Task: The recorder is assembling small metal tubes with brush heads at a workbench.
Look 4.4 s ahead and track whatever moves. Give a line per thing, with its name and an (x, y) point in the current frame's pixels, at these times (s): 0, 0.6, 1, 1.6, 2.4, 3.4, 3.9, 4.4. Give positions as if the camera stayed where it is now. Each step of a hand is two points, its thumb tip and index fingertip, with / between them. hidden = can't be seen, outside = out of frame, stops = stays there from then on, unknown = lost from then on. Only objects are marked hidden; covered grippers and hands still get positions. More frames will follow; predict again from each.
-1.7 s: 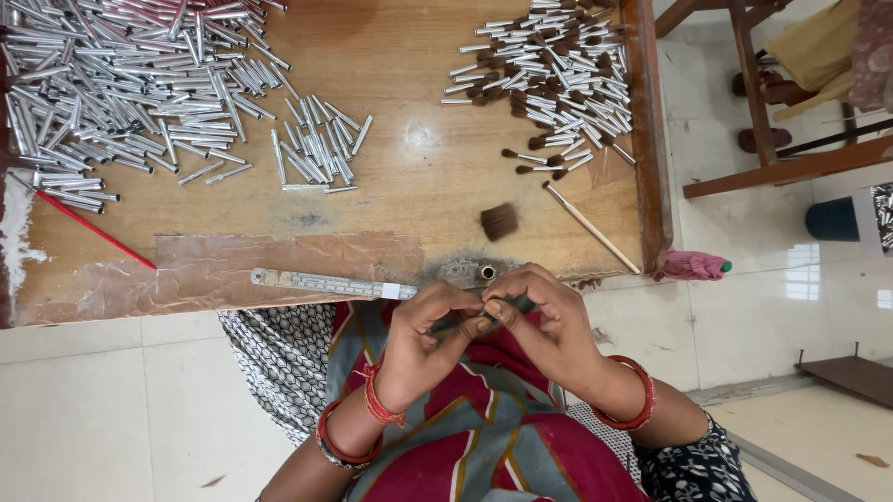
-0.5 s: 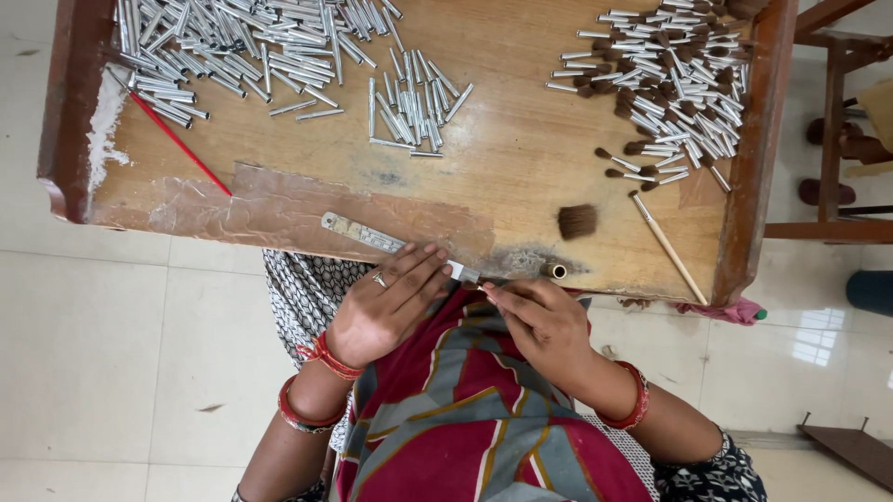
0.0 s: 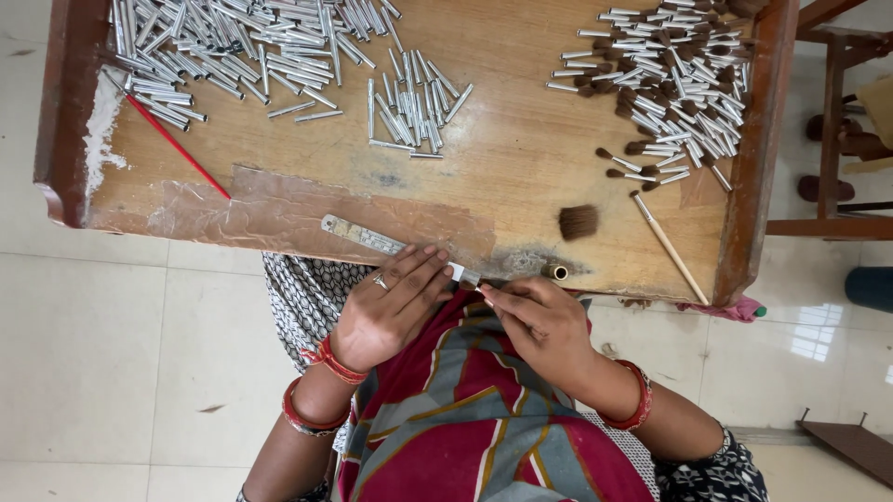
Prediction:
silver tube with brown brush head: (479, 289) (520, 309) (533, 325) hidden hidden hidden hidden hidden
small tuft of brown bristles: hidden hidden hidden hidden hidden (583, 274) (583, 286) (574, 315)
left hand: (445, 294)/(450, 268) (512, 327)/(515, 313) (533, 344)/(529, 336) (585, 247)/(586, 226) (591, 249)/(601, 231) (607, 236)/(609, 208) (534, 266)/(526, 256) (563, 317)/(568, 312)
right hand: (497, 308)/(484, 290) (549, 316)/(546, 301) (541, 325)/(544, 324) (672, 222)/(674, 217) (612, 294)/(599, 274) (595, 291)/(595, 270) (593, 303)/(594, 281) (588, 331)/(585, 312)

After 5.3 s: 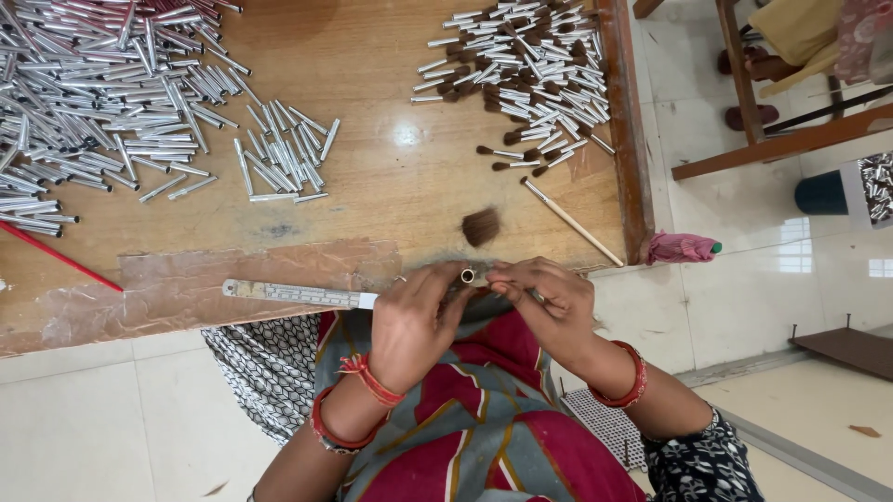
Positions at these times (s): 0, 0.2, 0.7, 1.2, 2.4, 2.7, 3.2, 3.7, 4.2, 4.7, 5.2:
small tuft of brown bristles: (483, 280) (485, 282) (475, 285) (470, 291) (470, 278) (469, 281) (468, 275) (470, 277) (479, 324) (477, 320) (469, 339)
left hand: (464, 292)/(456, 264) (469, 290)/(471, 269) (462, 298)/(465, 272) (460, 307)/(455, 251) (466, 301)/(448, 275) (471, 295)/(457, 272) (461, 291)/(456, 272) (464, 295)/(455, 277) (468, 328)/(479, 325) (457, 329)/(462, 328) (471, 343)/(473, 345)
right hand: (500, 285)/(495, 277) (494, 282)/(490, 271) (481, 303)/(478, 264) (480, 317)/(477, 274) (479, 290)/(463, 266) (484, 293)/(466, 269) (472, 294)/(462, 261) (479, 275)/(473, 264) (492, 322)/(487, 313) (510, 315)/(499, 308) (485, 354)/(476, 334)

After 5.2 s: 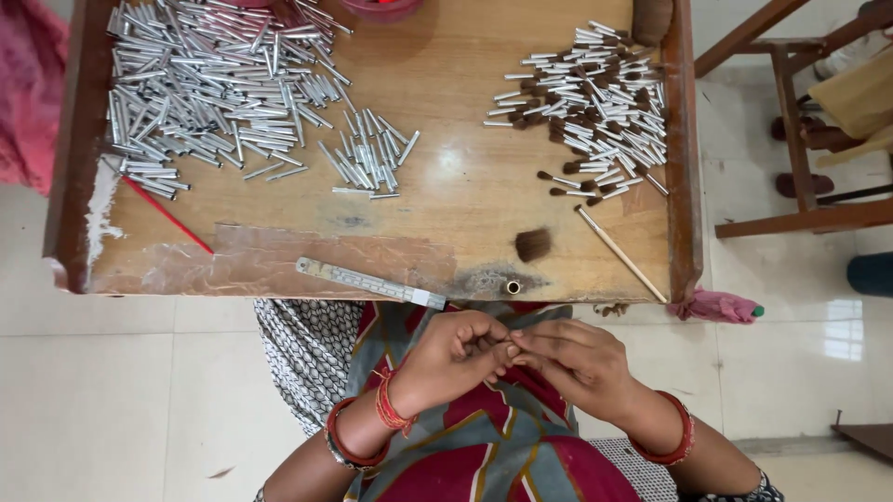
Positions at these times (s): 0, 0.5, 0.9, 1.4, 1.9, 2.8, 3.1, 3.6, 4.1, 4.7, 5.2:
small silver metal tube: (384, 195) (384, 195) (451, 242) (517, 337) (519, 343) (515, 335) (511, 329) (514, 331) (514, 328) (508, 319) (471, 277)
thin wooden-handled brush: (621, 254) (621, 254) (621, 254) (621, 254) (621, 254) (621, 254) (621, 254) (621, 254) (621, 254) (621, 254) (593, 290)
small tuft of brown bristles: (511, 343) (519, 339) (518, 337) (526, 335) (529, 340) (525, 338) (534, 339) (530, 337) (531, 331) hidden hidden
left hand: (512, 348)/(512, 351) (416, 238)/(418, 230) (437, 251)/(447, 230) (502, 324)/(502, 316) (508, 329)/(508, 325) (501, 327)/(495, 320) (496, 325)/(490, 314) (499, 331)/(495, 321) (498, 329)/(494, 319) (509, 332)/(509, 313) (469, 283)/(467, 273)
right hand: (525, 360)/(520, 338) (544, 346)/(534, 330) (543, 346)/(537, 331) (535, 347)/(538, 333) (532, 347)/(538, 333) (526, 350)/(523, 322) (523, 355)/(542, 283) (536, 350)/(537, 316) (520, 357)/(532, 318) (523, 336)/(530, 315) (585, 290)/(581, 268)

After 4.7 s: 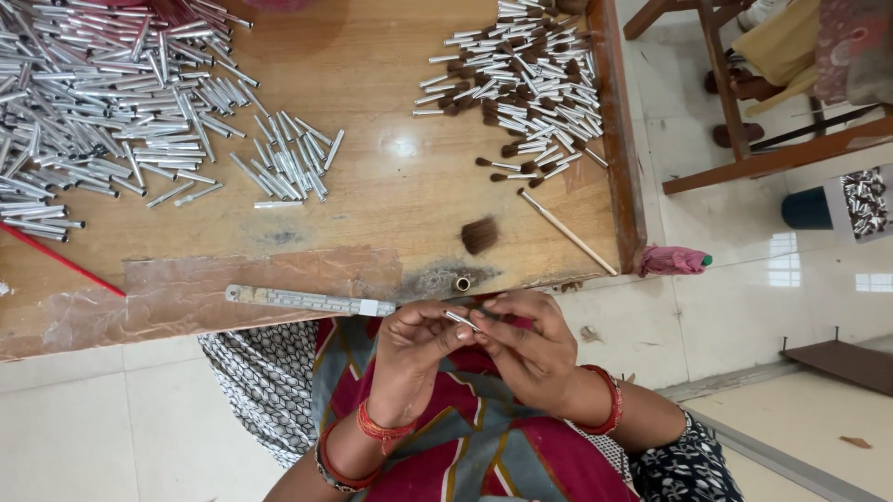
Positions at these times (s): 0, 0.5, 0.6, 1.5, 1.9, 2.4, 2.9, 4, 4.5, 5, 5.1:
small silver metal tube: (460, 319) (414, 283) (416, 282) (436, 288) (464, 305) (468, 305) (461, 307) (400, 315) (411, 319) (539, 214) (563, 194)
thin wooden-handled brush: (568, 231) (541, 276) (510, 303) (559, 245) (564, 233) stops
left hand: (463, 332)/(461, 312) (413, 290)/(409, 279) (417, 288)/(412, 279) (438, 303)/(429, 287) (466, 320)/(458, 305) (469, 321)/(461, 308) (460, 326)/(443, 308) (359, 330)/(352, 307) (374, 331)/(361, 309) (480, 235)/(479, 214) (488, 234)/(490, 221)
right hand: (477, 336)/(478, 315) (535, 276)/(527, 255) (514, 308)/(501, 291) (554, 249)/(549, 233) (478, 308)/(474, 290) (474, 305)/(477, 299) (466, 323)/(473, 305) (423, 326)/(409, 310) (436, 330)/(421, 315) (558, 218)/(549, 203) (543, 268)/(516, 253)

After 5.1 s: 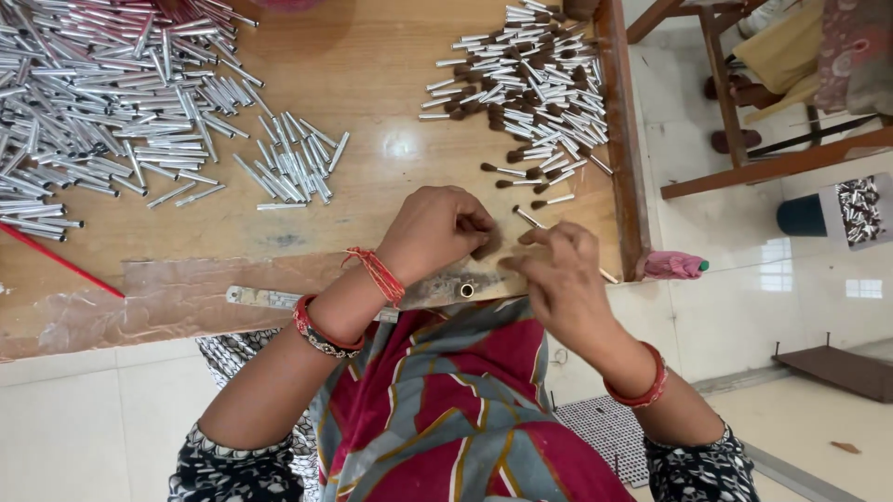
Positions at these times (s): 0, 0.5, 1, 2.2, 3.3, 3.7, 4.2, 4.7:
small tuft of brown bristles: hidden hidden (499, 271) (478, 328) (477, 289) (471, 286) (464, 295) (469, 280)
left hand: (482, 237)/(484, 224) (486, 244)/(490, 228) (489, 264)/(492, 234) (471, 334)/(473, 317) (459, 301)/(456, 277) (463, 299)/(465, 282) (457, 307)/(452, 263) (454, 311)/(442, 258)
right hand: (537, 273)/(510, 257) (525, 282)/(499, 265) (510, 285)/(500, 275) (494, 334)/(488, 320) (489, 297)/(484, 285) (487, 296)/(481, 279) (477, 321)/(476, 280) (474, 293)/(468, 268)

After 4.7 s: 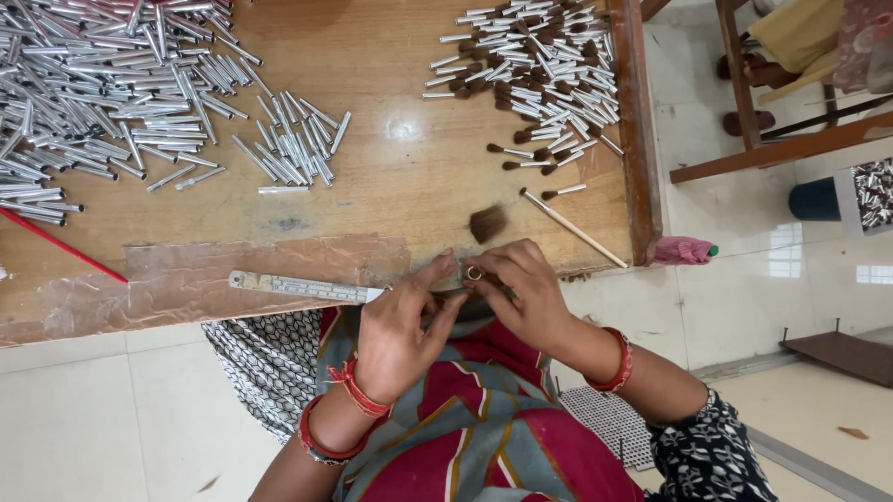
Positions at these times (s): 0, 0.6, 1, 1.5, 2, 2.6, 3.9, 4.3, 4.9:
small tuft of brown bristles: (474, 273) (476, 283) (471, 281) (473, 275) (470, 275) (480, 287) (474, 336) (472, 326) (481, 325)
left hand: (459, 303)/(447, 251) (462, 301)/(449, 276) (473, 303)/(456, 274) (470, 291)/(460, 272) (462, 290)/(457, 272) (471, 313)/(458, 289) (477, 340)/(476, 343) (435, 316)/(438, 314) (336, 204)/(328, 196)
right hand: (480, 286)/(473, 260) (483, 294)/(472, 266) (483, 293)/(468, 266) (482, 291)/(469, 263) (471, 292)/(463, 263) (497, 282)/(488, 276) (489, 352)/(482, 328) (501, 340)/(489, 330) (507, 325)/(497, 314)

